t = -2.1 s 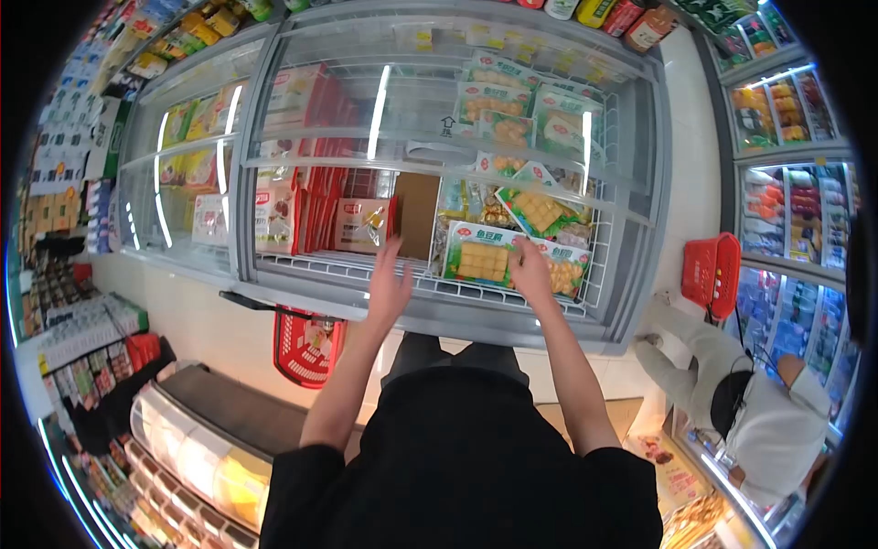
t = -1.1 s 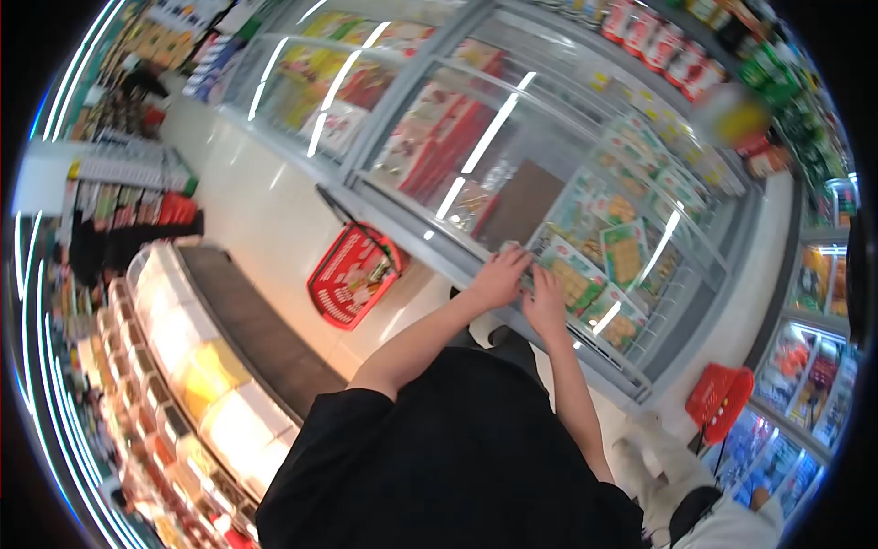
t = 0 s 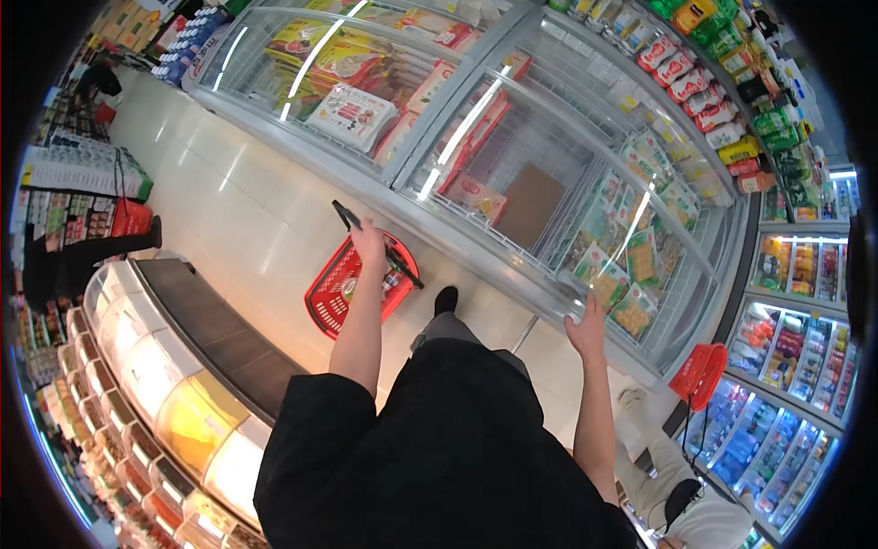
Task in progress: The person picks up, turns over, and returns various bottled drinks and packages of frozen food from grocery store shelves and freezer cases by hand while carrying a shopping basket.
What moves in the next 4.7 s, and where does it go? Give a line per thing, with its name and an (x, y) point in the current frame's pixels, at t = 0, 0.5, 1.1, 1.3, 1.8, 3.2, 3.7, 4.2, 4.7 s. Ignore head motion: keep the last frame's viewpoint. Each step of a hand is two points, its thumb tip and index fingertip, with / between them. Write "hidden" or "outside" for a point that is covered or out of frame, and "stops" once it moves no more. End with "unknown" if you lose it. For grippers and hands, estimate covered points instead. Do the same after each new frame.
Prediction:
red wheeled shopping basket with groceries: (353, 285) (401, 307) (451, 369) (460, 365) (491, 365) (590, 400) (639, 384) (706, 345) (717, 317)
left hand: (364, 216)/(369, 223) (368, 292)/(374, 307) (489, 400)/(484, 411) (502, 399)/(498, 408) (534, 419)/(530, 426) (664, 443)/(654, 448) (702, 398)/(698, 406) (735, 324)/(738, 329) (735, 279)/(739, 284)
right hand: (571, 317)/(591, 294) (536, 451)/(539, 449) (529, 499)/(528, 501) (557, 489)/(554, 487) (619, 468)/(614, 467) (722, 365)/(720, 365) (744, 302)/(739, 301) (756, 287)/(753, 288) (757, 247)/(754, 247)

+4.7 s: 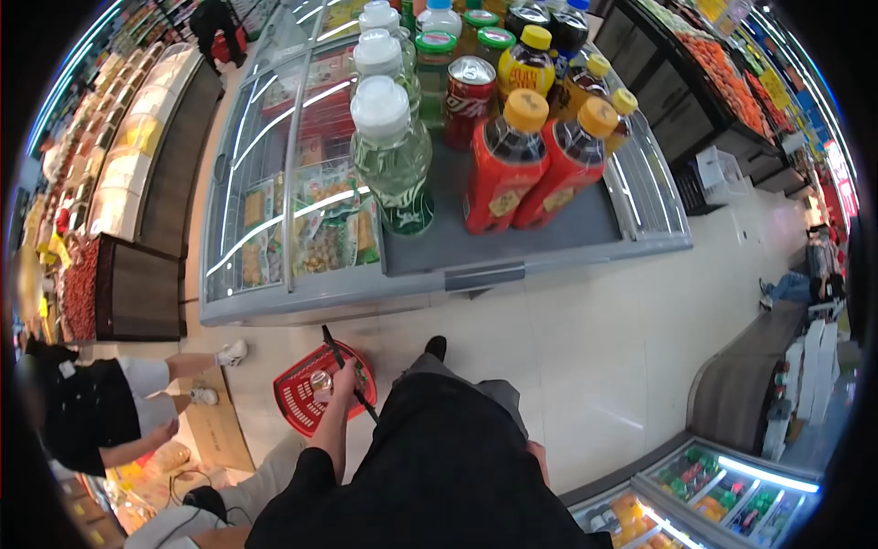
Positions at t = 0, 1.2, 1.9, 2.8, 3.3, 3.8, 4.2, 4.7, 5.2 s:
red wheeled shopping basket with groceries: (321, 388) (391, 376) (393, 375) (395, 380) (383, 385) stops
red plum drink bottle with orange cap: (564, 167) (564, 167) (564, 167) (537, 156) (624, 220) (658, 260) (637, 244) (634, 260) (622, 243)
left hand: (353, 358)/(353, 372) (471, 341)/(489, 361) (489, 348)/(511, 359) (480, 390)/(484, 394) (592, 314)/(563, 282) (624, 323)/(648, 296) (607, 310)/(613, 278) (596, 313)/(639, 289) (585, 316)/(611, 285)
right hand: (523, 440)/(521, 438) (611, 322)/(607, 327) (630, 295)/(624, 295) (542, 214)/(539, 168) (634, 273)/(611, 226) (685, 298)/(648, 260) (656, 291)/(640, 242) (668, 314)/(631, 243) (650, 294)/(628, 223)

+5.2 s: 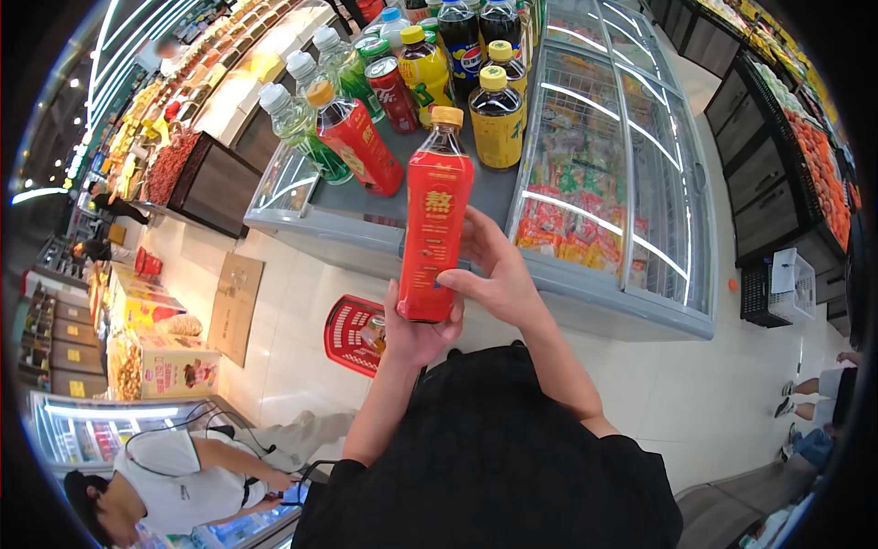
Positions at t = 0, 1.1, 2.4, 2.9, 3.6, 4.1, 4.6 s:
red plum drink bottle with orange cap: (435, 220) (485, 178) (387, 136) stops
green-label clear bottle with white cap: (305, 135) (305, 135) (305, 135) (290, 144) (329, 233) (332, 256) (328, 251)
left hand: (383, 277)/(443, 270) (474, 258)/(436, 214) (361, 175)/(334, 150) (316, 154)/(293, 153) (286, 237)/(346, 210) (288, 246)/(344, 225) (280, 249)/(334, 227)
right hand: (438, 280)/(462, 206) (470, 239)/(477, 186) (413, 188)/(432, 137) (430, 262)/(430, 237) (374, 292)/(373, 275) (374, 324)/(371, 289) (351, 327)/(374, 273)

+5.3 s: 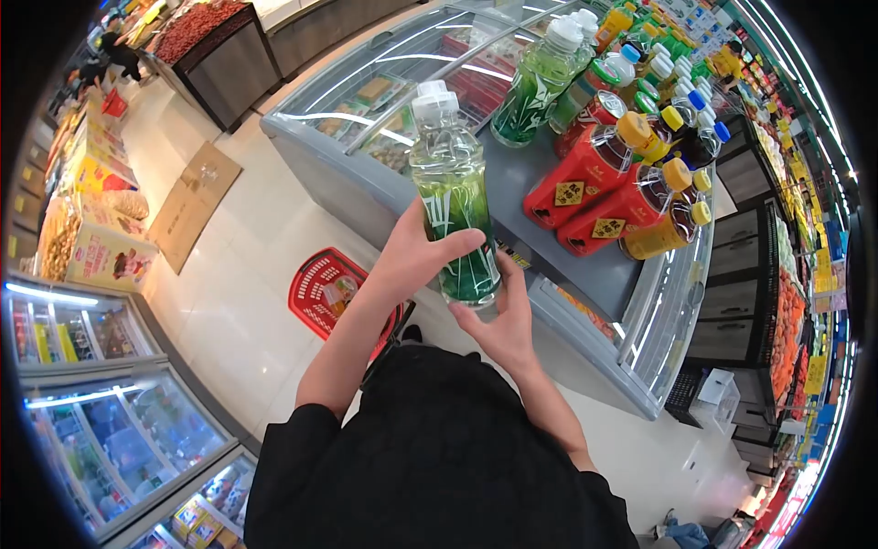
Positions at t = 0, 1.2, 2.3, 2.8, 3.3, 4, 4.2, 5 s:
green-label clear bottle with white cap: (454, 199) (514, 98) (539, 87) stops
yellow lemon tea bottle: (664, 232) (664, 232) (643, 284) (544, 348) (485, 388) (493, 404) (527, 409) (630, 407)
left hand: (477, 229)/(465, 198) (518, 141)/(501, 107) (679, 290)/(660, 267) (547, 341)/(564, 330) (459, 379)/(493, 371) (465, 388)/(519, 391) (516, 410)/(547, 399) (655, 395)/(663, 389)
right hand: (452, 305)/(491, 252) (640, 331)/(650, 321) (662, 352)/(664, 310) (564, 416)/(549, 368) (482, 444)/(506, 400) (492, 460)/(492, 426) (537, 458)/(518, 427) (663, 434)/(635, 435)

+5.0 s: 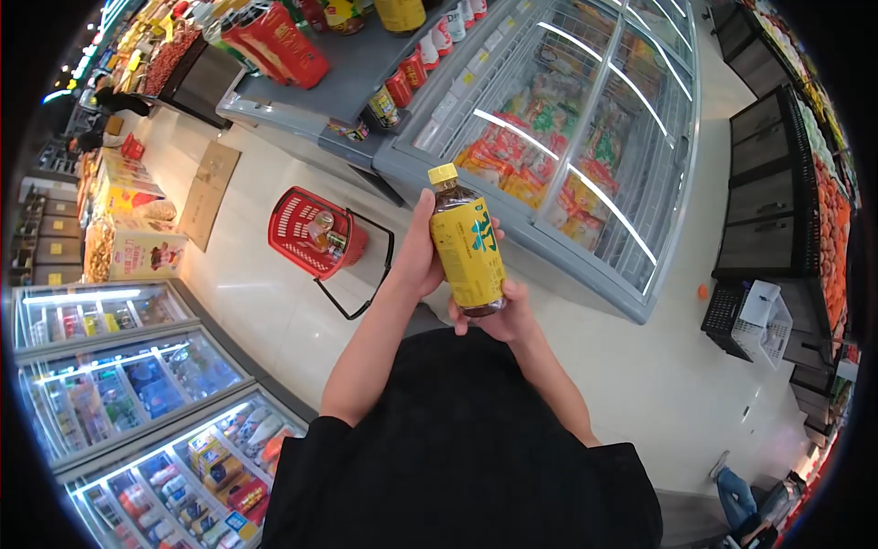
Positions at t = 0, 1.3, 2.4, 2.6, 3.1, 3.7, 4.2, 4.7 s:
yellow lemon tea bottle: (466, 244) (359, 59) (361, 17) stops
left hand: (420, 190)/(482, 197) (351, 65)/(348, 41) (378, 34)/(354, 10) (385, 37)/(363, 11) (381, 31)/(366, 16) (342, 209)/(340, 204) (409, 303)/(388, 290) (382, 304)/(378, 307)
right hand: (512, 281)/(454, 279) (391, 90)/(387, 84) (444, 103)/(454, 83) (482, 110)/(487, 95) (526, 132)/(526, 123) (540, 153)/(535, 148) (547, 254)/(553, 248) (536, 420)/(539, 425)

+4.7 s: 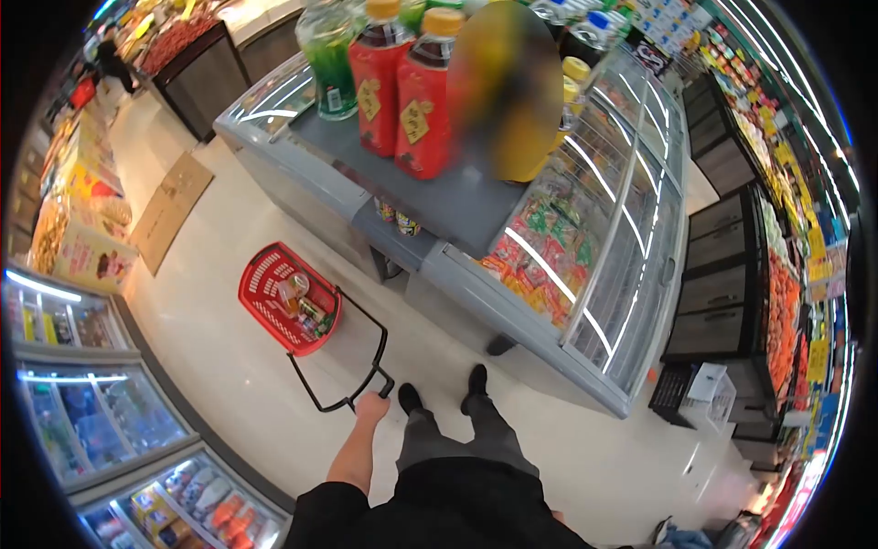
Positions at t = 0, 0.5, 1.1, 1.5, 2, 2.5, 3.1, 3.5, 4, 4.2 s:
red wheeled shopping basket with groceries: (289, 298) (330, 343) (428, 416) (483, 426) (492, 417) (583, 445) (647, 425) (626, 418) (654, 389) (675, 369)
left hand: (387, 402)/(379, 403) (387, 426)/(377, 427) (480, 462)/(473, 467) (543, 458)/(538, 469) (536, 474)/(529, 480) (620, 482)/(615, 488) (670, 449)/(672, 452) (659, 453)/(658, 458) (692, 379)/(693, 386) (684, 335)/(688, 338)
right hand: (541, 505)/(542, 508) (544, 499)/(540, 497) (533, 534)/(534, 532) (594, 503)/(588, 502) (643, 468)/(638, 468) (683, 438)/(679, 439) (689, 412)/(686, 413) (711, 371)/(708, 373) (704, 275)/(700, 276) (707, 266)/(703, 267)

